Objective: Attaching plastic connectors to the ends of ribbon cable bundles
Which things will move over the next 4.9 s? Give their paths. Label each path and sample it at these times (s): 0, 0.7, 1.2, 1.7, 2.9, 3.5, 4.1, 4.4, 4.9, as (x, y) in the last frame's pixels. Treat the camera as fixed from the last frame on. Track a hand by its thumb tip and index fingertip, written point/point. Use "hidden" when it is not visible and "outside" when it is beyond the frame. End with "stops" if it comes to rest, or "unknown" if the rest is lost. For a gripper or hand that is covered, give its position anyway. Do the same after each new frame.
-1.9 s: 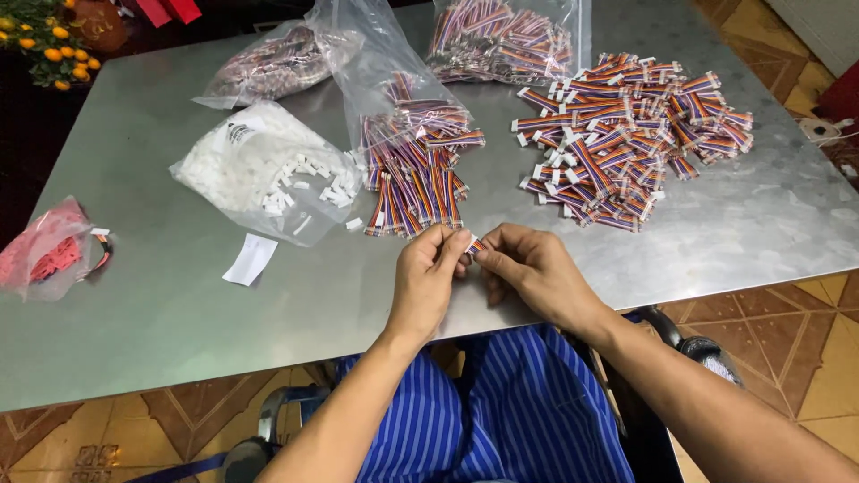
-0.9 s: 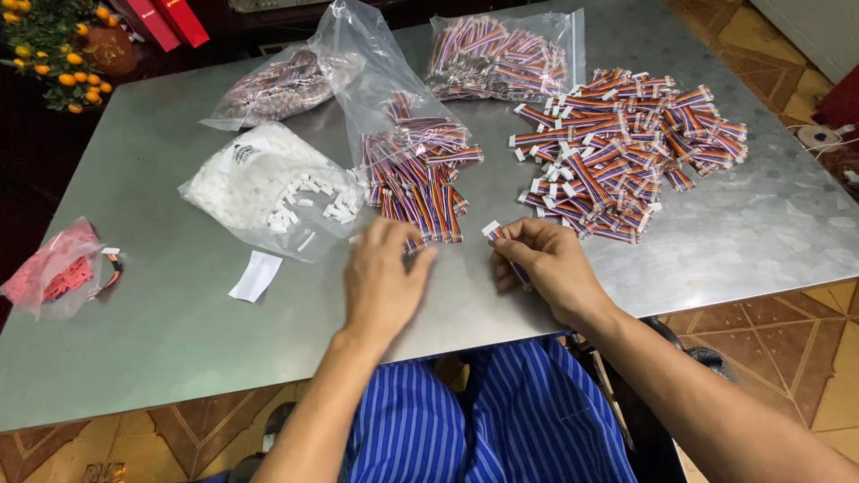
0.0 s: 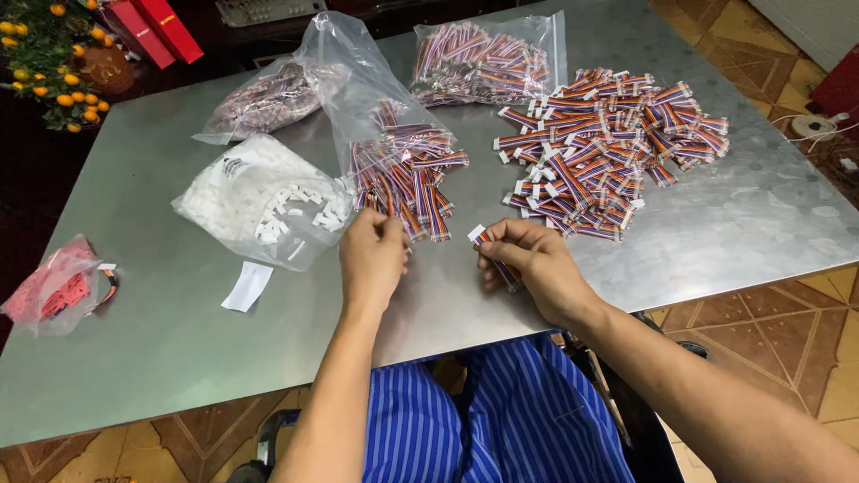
striped ribbon cable with white connector: (495, 259) (520, 212) (507, 215) stops
striped ribbon cable: (400, 235) (422, 237) (383, 224) (462, 242) (484, 275) (476, 302) (485, 309) (479, 277) (483, 252)
left hand: (396, 227)/(401, 231) (425, 262)/(411, 248) (370, 249)/(370, 239) (450, 274)/(450, 271) (479, 287)/(475, 275) (468, 268)/(462, 274) (478, 276)/(474, 272) (460, 257)/(459, 264) (360, 248)/(351, 232)
right hand: (480, 244)/(478, 249) (511, 186)/(520, 159) (450, 258)/(435, 231) (479, 216)/(478, 245) (469, 266)/(476, 276) (447, 299)/(457, 306) (460, 292)/(473, 302) (460, 280)/(467, 290) (471, 250)/(475, 258)

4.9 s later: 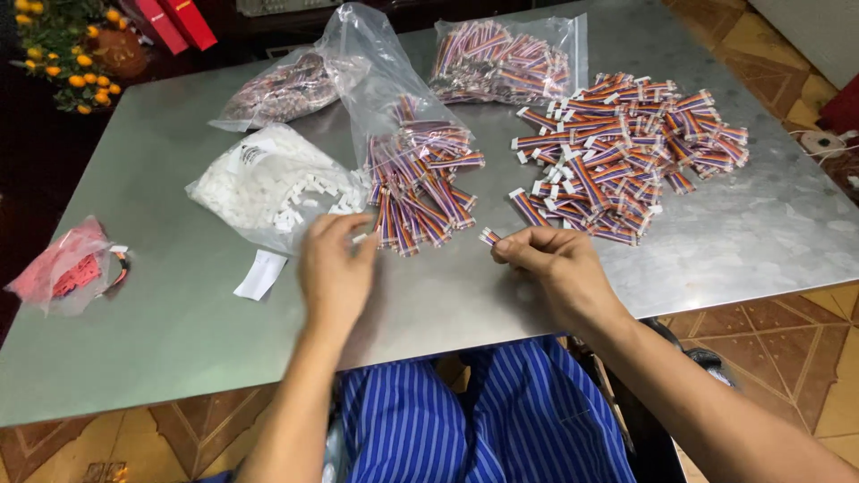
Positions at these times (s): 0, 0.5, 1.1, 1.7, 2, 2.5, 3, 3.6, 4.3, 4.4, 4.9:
striped ribbon cable: (505, 248) (500, 253) (488, 259) (490, 263) (491, 263) (494, 266) (492, 263) (492, 259) stops
small white plastic connector: (358, 237) (407, 243) (467, 250) (472, 257) (475, 257) (477, 259) (473, 259) (472, 258) (470, 259) (473, 259) (468, 251)
left hand: (379, 239)/(372, 222) (366, 233)/(361, 227) (463, 249)/(469, 234) (469, 253)/(474, 242) (468, 253)/(476, 244) (473, 262)/(475, 244) (471, 264)/(477, 246) (471, 260)/(475, 242) (468, 264)/(472, 245) (471, 264)/(475, 245) (471, 261)/(473, 234)
right hand: (493, 246)/(496, 254) (494, 251)/(497, 256) (488, 261)/(489, 266) (491, 265)/(493, 273) (491, 260)/(491, 275) (491, 266)/(494, 278) (493, 263)/(489, 271) (483, 267)/(489, 274) (480, 269)/(483, 274) (483, 265)/(485, 269) (489, 258)/(489, 266)

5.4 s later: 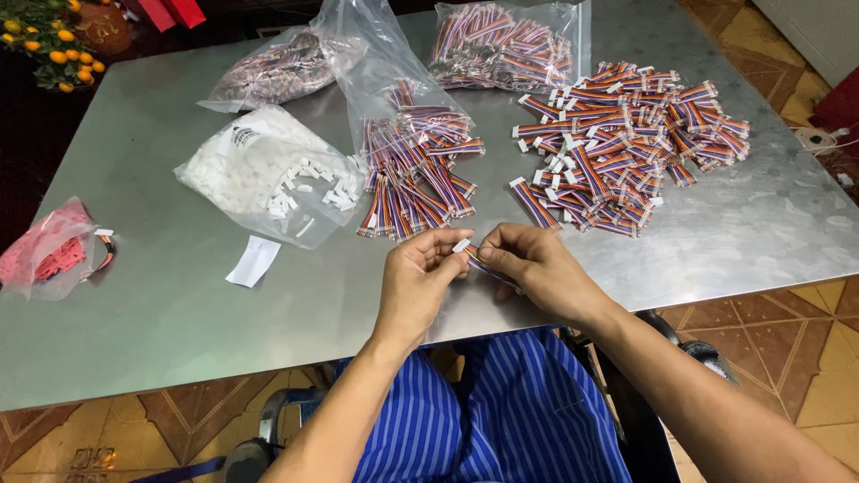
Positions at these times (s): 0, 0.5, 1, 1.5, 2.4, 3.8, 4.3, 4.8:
striped ribbon cable: (489, 267) (489, 267) (486, 260) (481, 255) (478, 258) (484, 256) (491, 245) (491, 246)
left hand: (466, 257)/(470, 231) (467, 257)/(473, 231) (471, 258)/(481, 233) (472, 254)/(478, 228) (473, 256)/(473, 229) (463, 245)/(465, 211) (466, 248)/(466, 219) (467, 249)/(473, 223)
right hand: (479, 255)/(477, 265) (474, 253)/(478, 268) (471, 267)/(480, 267) (474, 259)/(478, 262) (473, 257)/(474, 268) (470, 245)/(470, 236) (472, 253)/(476, 245) (477, 252)/(477, 250)

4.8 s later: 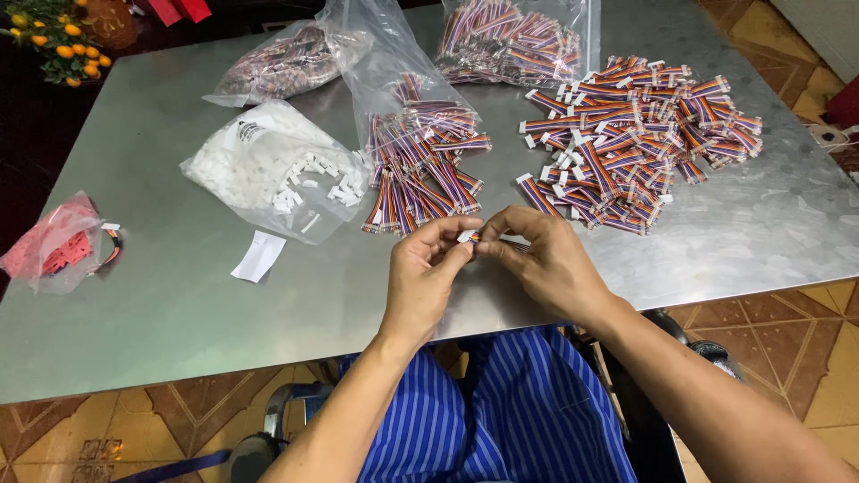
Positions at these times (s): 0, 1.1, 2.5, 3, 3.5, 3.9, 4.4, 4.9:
left hand: (472, 246)/(479, 220) (480, 246)/(477, 219) (470, 241)/(475, 228) (468, 239)/(473, 224) (467, 240)/(474, 228) (472, 244)/(479, 231) (467, 231)/(473, 247) (475, 234)/(479, 253)

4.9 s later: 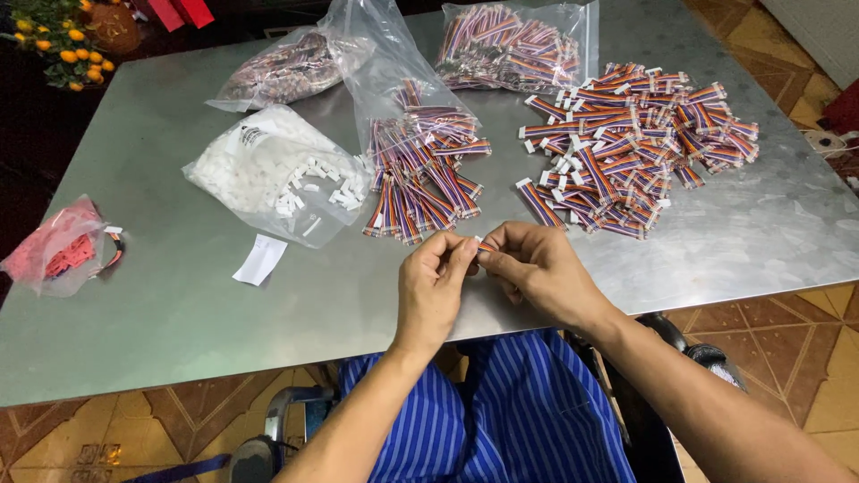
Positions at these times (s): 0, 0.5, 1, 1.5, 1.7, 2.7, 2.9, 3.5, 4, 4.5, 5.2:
striped ribbon cable: (493, 251) (488, 265) (502, 264) (512, 270) (510, 274) (495, 277) (492, 272) (494, 272) (496, 264) (511, 234) (522, 207)
small white plastic connector: (476, 241) (470, 246) (479, 234) (492, 236) (495, 238) (488, 241) (487, 236) (483, 234) (478, 234) (493, 209) hidden
left hand: (474, 238)/(478, 256) (465, 239)/(469, 257) (473, 231)/(480, 245) (500, 248)/(493, 223) (497, 250)/(492, 225) (489, 250)/(488, 232) (487, 247)/(488, 225) (487, 241)/(484, 224) (482, 237)/(478, 227) (471, 237)/(459, 218) (452, 231)/(451, 219)
right hand: (479, 260)/(482, 266) (481, 269)/(485, 277) (486, 269)/(494, 269) (495, 263)/(501, 261) (497, 265)/(503, 265) (492, 255)/(495, 263) (491, 255)/(493, 259) (491, 258)/(491, 260) (489, 264)/(493, 265) (511, 244)/(511, 248) (475, 157)/(474, 146)

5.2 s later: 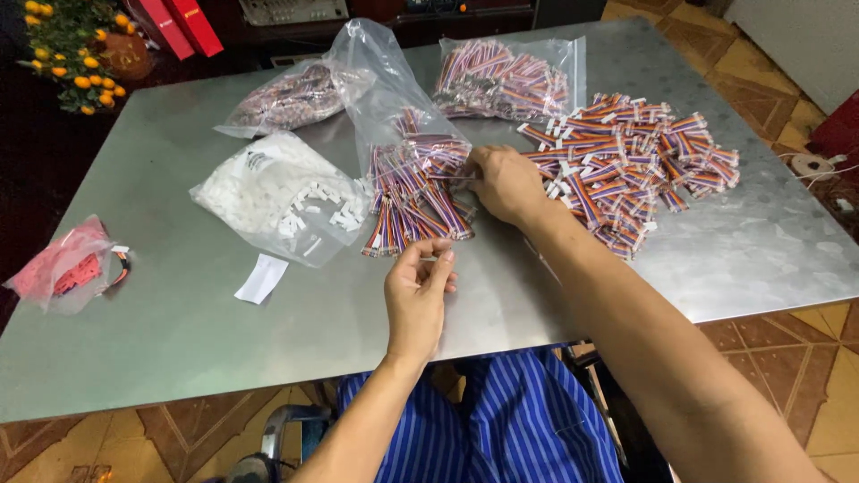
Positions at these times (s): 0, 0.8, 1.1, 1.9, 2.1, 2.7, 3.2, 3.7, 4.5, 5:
striped ribbon cable: (516, 232) (527, 202) stops
striped ribbon cable: hidden (473, 276) (440, 252) (498, 265) (505, 276) (513, 301) (508, 311) (501, 288) (509, 280) (504, 268)
striped ribbon cable: hidden (464, 247) (472, 278) (479, 268) stops
left hand: (449, 254)/(449, 243) (481, 275)/(476, 260) (449, 275)/(446, 263) (497, 298)/(477, 252) (500, 312)/(481, 249) (502, 298)/(497, 266) (505, 286)/(500, 285) (499, 271)/(496, 273) (354, 199)/(342, 194) (388, 233)/(379, 233)
right hand: (472, 182)/(471, 172) (478, 303)/(468, 272) (476, 286)/(460, 268) (491, 296)/(491, 294) (497, 291)/(502, 296) (499, 292)/(507, 301) (493, 311)/(501, 318) (496, 282)/(497, 295) (512, 282)/(513, 289) (501, 269)/(502, 273)

